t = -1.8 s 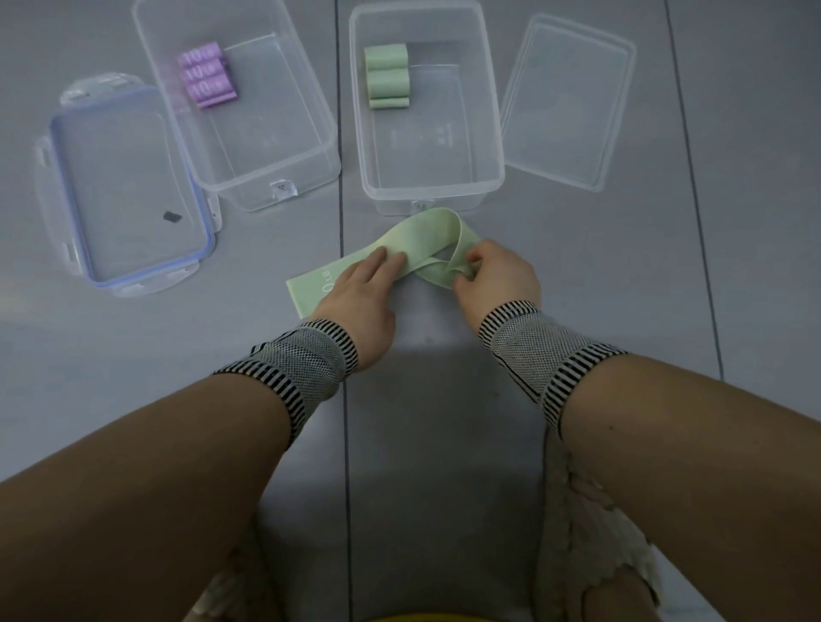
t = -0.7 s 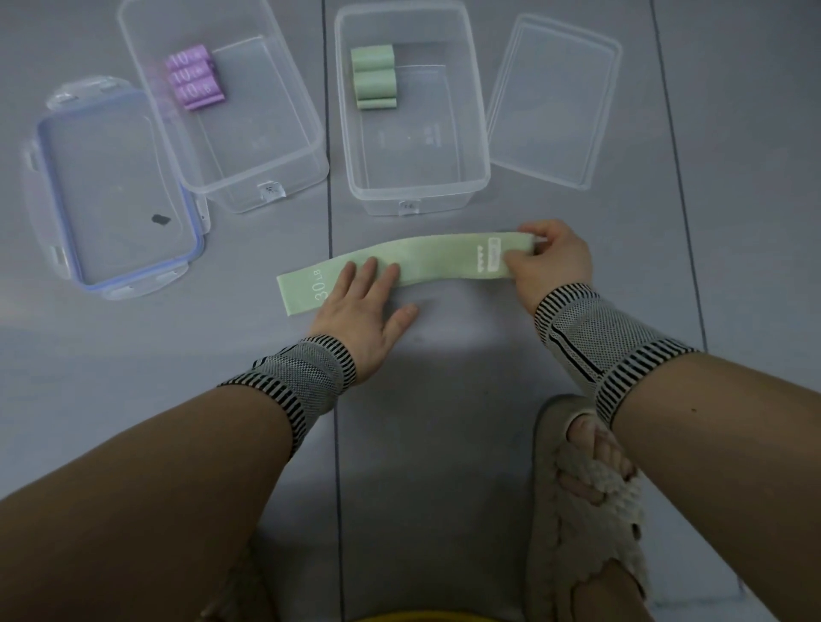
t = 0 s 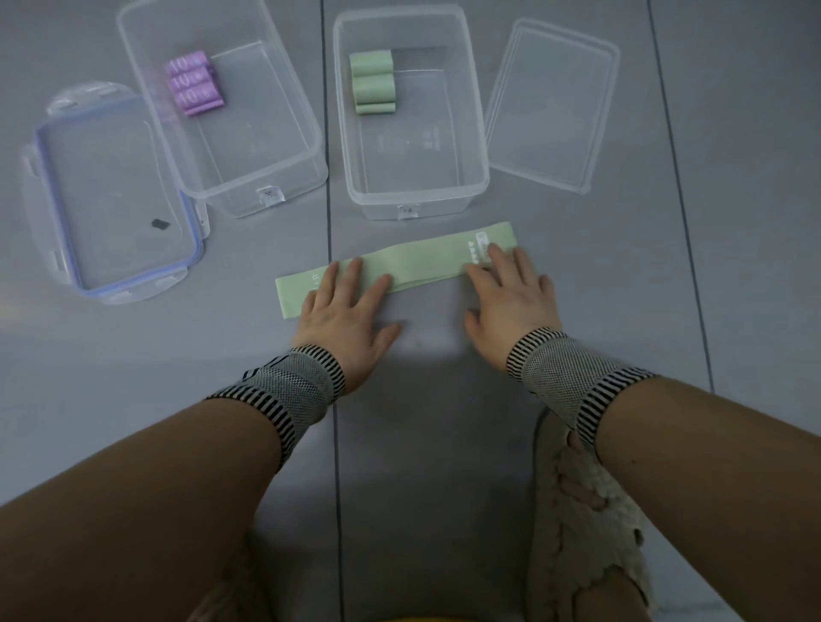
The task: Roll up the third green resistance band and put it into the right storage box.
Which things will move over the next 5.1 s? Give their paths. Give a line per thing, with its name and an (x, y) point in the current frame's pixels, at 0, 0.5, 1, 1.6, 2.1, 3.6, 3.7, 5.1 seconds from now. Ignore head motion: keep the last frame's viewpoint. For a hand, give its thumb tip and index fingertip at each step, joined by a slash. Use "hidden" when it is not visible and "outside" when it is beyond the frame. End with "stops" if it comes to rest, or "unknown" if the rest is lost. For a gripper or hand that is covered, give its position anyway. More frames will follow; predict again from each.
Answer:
light green resistance band: (403, 264) (388, 271) (386, 269) (386, 266) (394, 269) (430, 172) (392, 143) hidden
left hand: (397, 319)/(384, 267) (361, 294)/(367, 253) (350, 306)/(364, 263) (296, 323)/(297, 280) (443, 315)/(440, 259) (452, 192)/(452, 107) (449, 99)/(444, 3) unknown
right hand: (470, 311)/(470, 264) (415, 272)/(398, 251) (406, 315)/(395, 267) (359, 329)/(362, 279) (468, 305)/(484, 257) (437, 150)/(451, 123) (434, 20)/outside unknown

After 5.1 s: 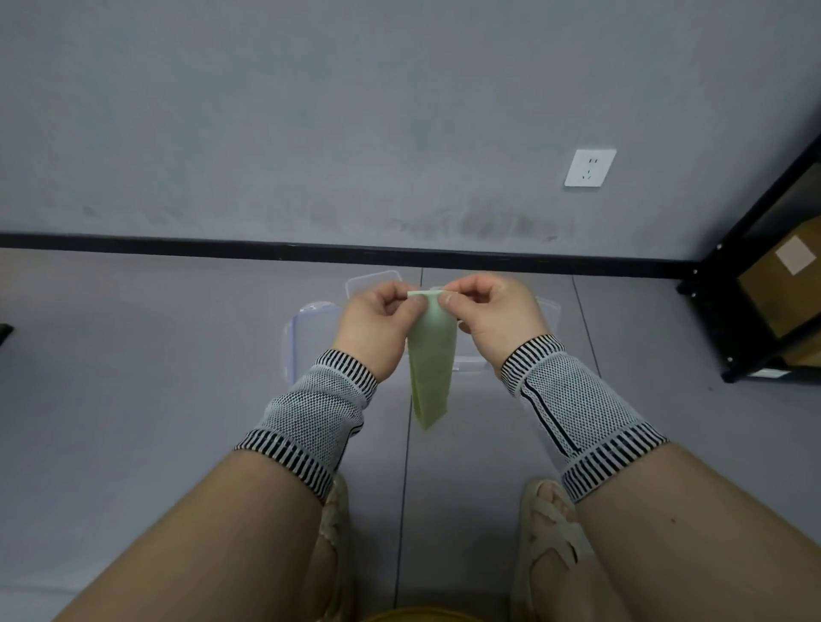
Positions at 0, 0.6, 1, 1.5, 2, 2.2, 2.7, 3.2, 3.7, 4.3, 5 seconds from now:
light green resistance band: (431, 349) (442, 344) (432, 333) (427, 343) (431, 343) (431, 346) (429, 344) (431, 341) (438, 340) (439, 339) (446, 337)
left hand: (423, 299)/(426, 307) (429, 295)/(434, 300) (442, 295)/(442, 302) (427, 304)/(435, 307) (429, 285)/(436, 301) (432, 290)/(439, 304) (423, 293)/(428, 302) (429, 293)/(432, 300) (433, 303)/(438, 297) (439, 298)/(438, 291) (436, 298)/(431, 287)

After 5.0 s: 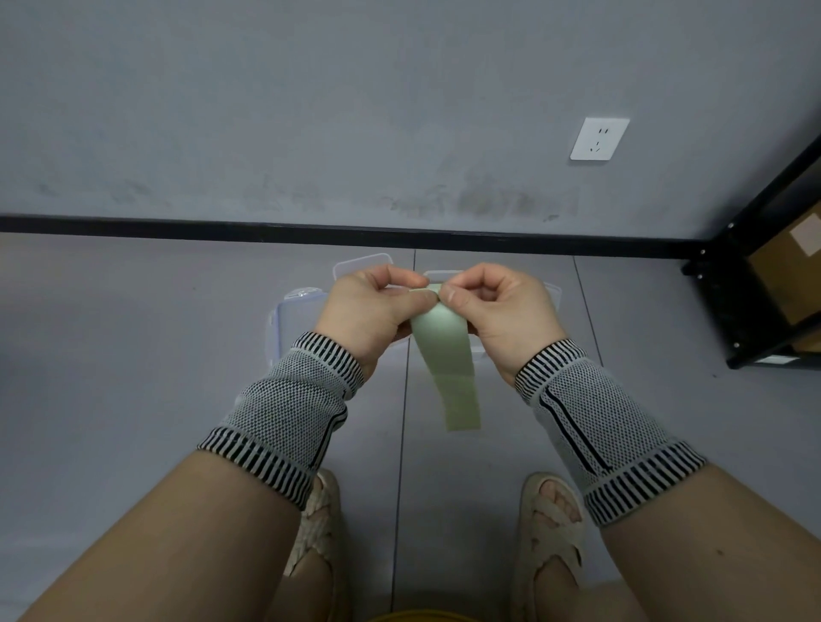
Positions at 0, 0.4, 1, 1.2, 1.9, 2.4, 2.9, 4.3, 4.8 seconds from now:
light green resistance band: (446, 346) (427, 339) (442, 339) (443, 337) (456, 335) (453, 315) (460, 316) (453, 314) (440, 321)
left hand: (435, 300)/(428, 288) (437, 294)/(430, 288) (431, 294)/(425, 278) (436, 292)/(431, 282) (430, 278)/(421, 264) (431, 295)/(431, 290) (436, 293)/(439, 287) (432, 284)/(430, 287) (424, 282)/(428, 263)
right hand: (438, 293)/(444, 295) (440, 295)/(447, 287) (444, 287)/(450, 282) (447, 289)/(454, 276) (453, 280)/(457, 277) (463, 271)/(468, 269) (469, 264)/(473, 262) (465, 259)/(471, 256) (449, 281)/(459, 270)

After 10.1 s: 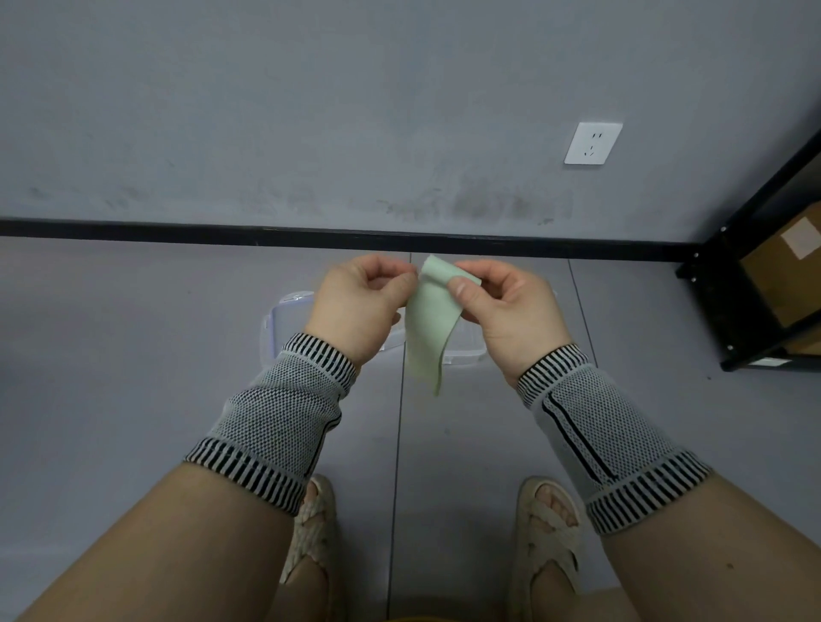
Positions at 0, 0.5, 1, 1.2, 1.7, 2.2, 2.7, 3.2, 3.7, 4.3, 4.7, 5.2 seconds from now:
light green resistance band: (434, 314) (443, 294) (442, 302) (430, 315) (432, 309) (435, 301) (436, 310) (440, 308) (436, 306) (436, 321) (437, 317) (435, 308)
left hand: (414, 275)/(420, 273) (422, 287)/(428, 282) (422, 286)/(421, 288) (417, 287)/(415, 287) (425, 279)/(418, 287) (418, 281)/(417, 264) (422, 279)/(424, 269) (427, 293)/(427, 268) (424, 292)/(425, 268) (422, 289)/(425, 267) (423, 282)/(421, 272) (427, 283)/(426, 268)
right hand: (449, 281)/(445, 269) (463, 271)/(456, 264) (451, 274)/(453, 262) (443, 289)/(447, 267) (441, 295)/(443, 274) (443, 283)/(449, 269) (438, 294)/(444, 264) (447, 287)/(448, 268) (447, 282)/(448, 267) (448, 284)/(450, 267) stops

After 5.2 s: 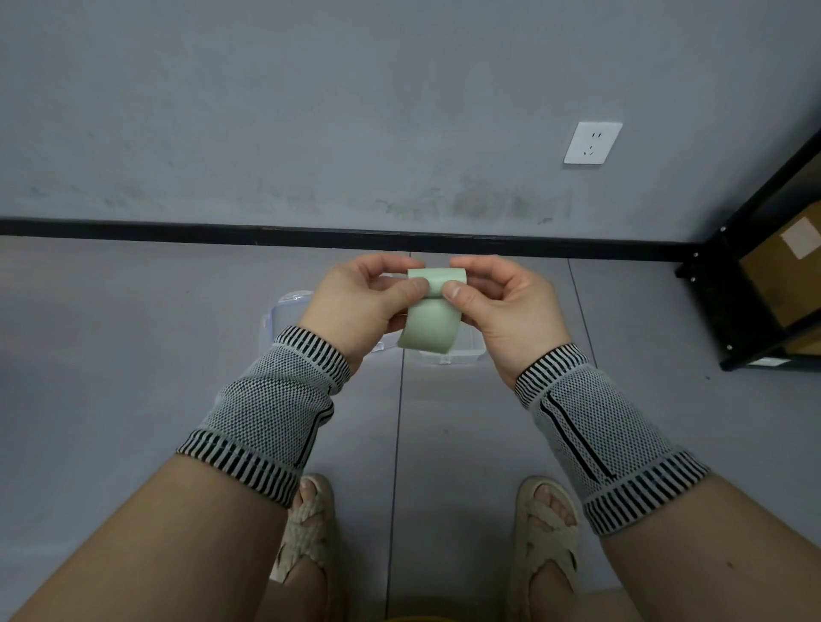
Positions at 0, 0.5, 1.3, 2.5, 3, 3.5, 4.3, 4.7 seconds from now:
light green resistance band: (434, 308) (437, 314) (432, 300) (432, 276) (428, 292) (434, 296) (437, 308) (426, 278)
left hand: (425, 283)/(424, 268) (421, 283)/(421, 270) (421, 293)/(421, 267) (420, 266)/(408, 262) (427, 286)/(420, 269) (404, 293)/(412, 281) (439, 299)/(421, 288) (419, 279)/(403, 274)
right hand: (445, 289)/(448, 266) (445, 289)/(449, 266) (445, 286)/(449, 267) (434, 289)/(451, 277) (415, 329)/(426, 247) (420, 326)/(433, 269) (423, 334)/(420, 260) (430, 295)/(439, 278)

